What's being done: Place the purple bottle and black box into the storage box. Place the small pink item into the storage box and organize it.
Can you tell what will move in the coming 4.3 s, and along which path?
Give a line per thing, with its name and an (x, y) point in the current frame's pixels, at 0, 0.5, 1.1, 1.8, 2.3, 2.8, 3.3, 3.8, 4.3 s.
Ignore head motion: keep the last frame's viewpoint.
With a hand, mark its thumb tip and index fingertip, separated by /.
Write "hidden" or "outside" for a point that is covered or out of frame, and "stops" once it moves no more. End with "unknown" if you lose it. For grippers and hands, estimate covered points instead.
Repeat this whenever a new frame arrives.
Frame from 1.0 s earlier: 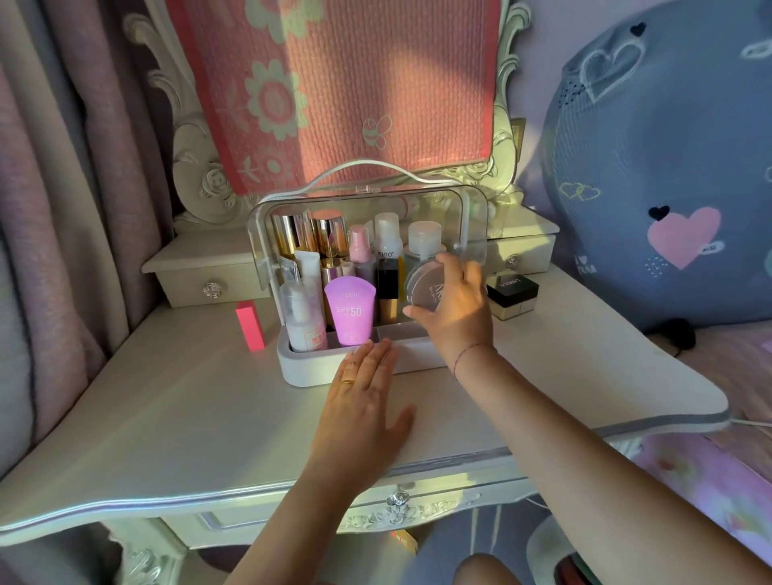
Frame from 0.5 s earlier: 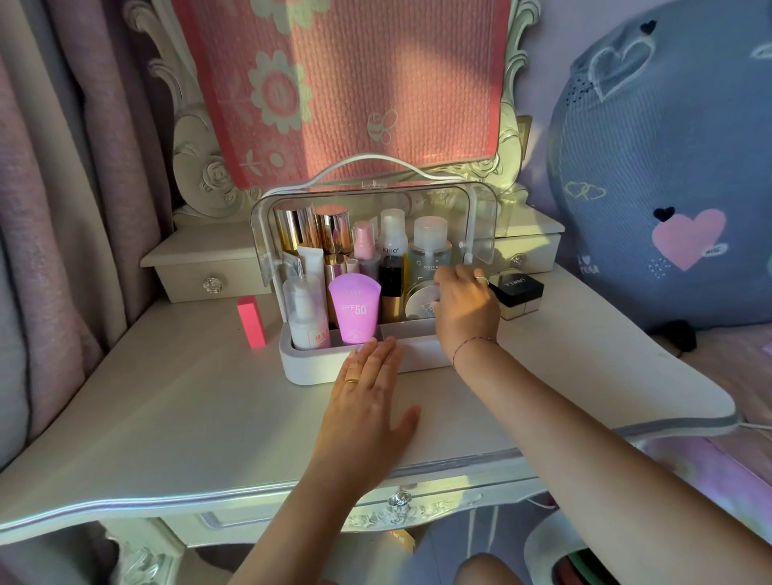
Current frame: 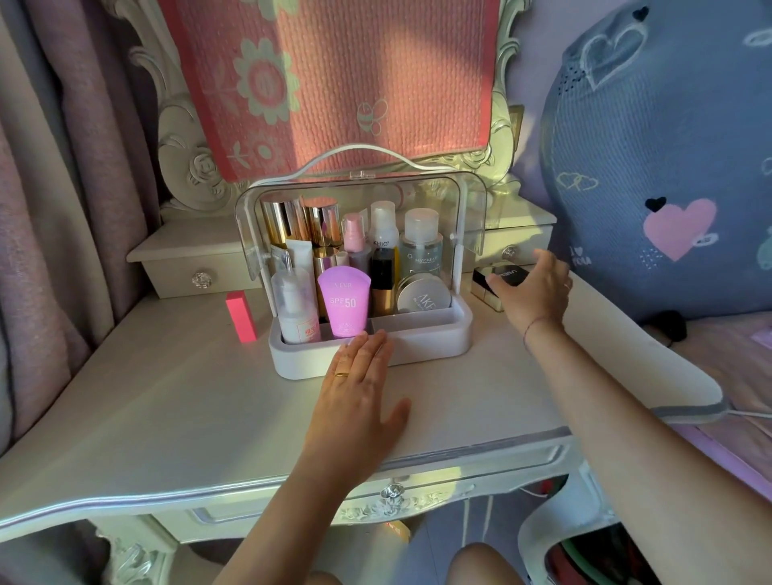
black square cosmetic box: (497, 285) (510, 292) (443, 290) (436, 308) (423, 312) stops
small pink lipstick: (241, 317) (241, 317) (241, 317) (241, 317) (241, 317) (242, 310) (331, 360) (407, 282) (387, 311)
left hand: (409, 395)/(393, 333) (408, 395)/(393, 332) (461, 351)/(418, 280) (444, 356)/(405, 297) (296, 343)/(282, 320) (253, 332)/(244, 311) (343, 378)/(338, 342) (371, 378)/(362, 340) (377, 383)/(364, 342)
right hand: (495, 274)/(531, 256) (494, 298)/(525, 278) (439, 314)/(447, 258) (444, 315)/(442, 284) (450, 332)/(468, 294) (460, 331)/(474, 308) (403, 343)/(401, 308) (404, 284)/(402, 265) (381, 308)/(378, 292)

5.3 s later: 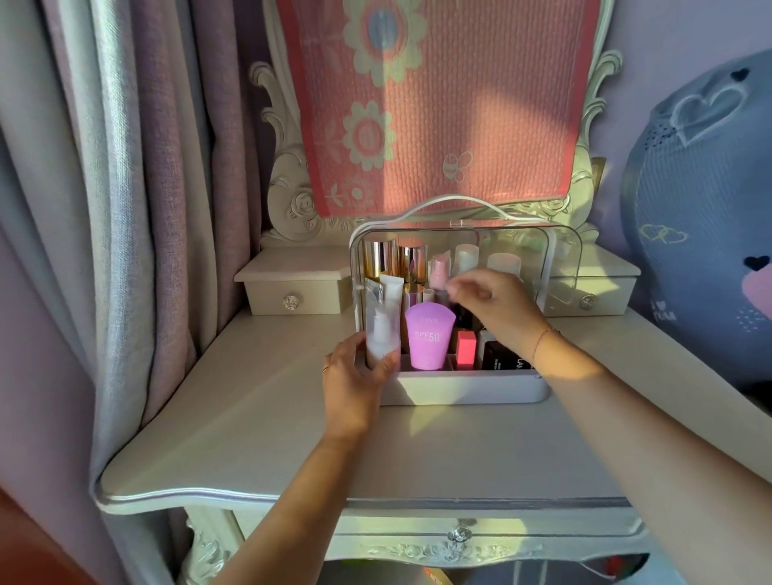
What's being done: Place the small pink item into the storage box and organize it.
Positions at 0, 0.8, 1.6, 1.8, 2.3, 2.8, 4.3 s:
white storage box with clear lid: (452, 318) (452, 318) (452, 318) (452, 318) (456, 316) (452, 317) (291, 307)
left hand: (397, 351)/(364, 329) (396, 351)/(374, 328) (398, 352)/(371, 327) (359, 331)/(333, 317) (345, 269)/(379, 266) (393, 352)/(352, 330) (227, 364)/(209, 350)
right hand: (450, 285)/(443, 285) (432, 282)/(430, 282) (492, 269)/(490, 248) (535, 269)/(523, 253) (592, 254)/(567, 245) (531, 359)/(559, 322) (352, 371)/(366, 342)

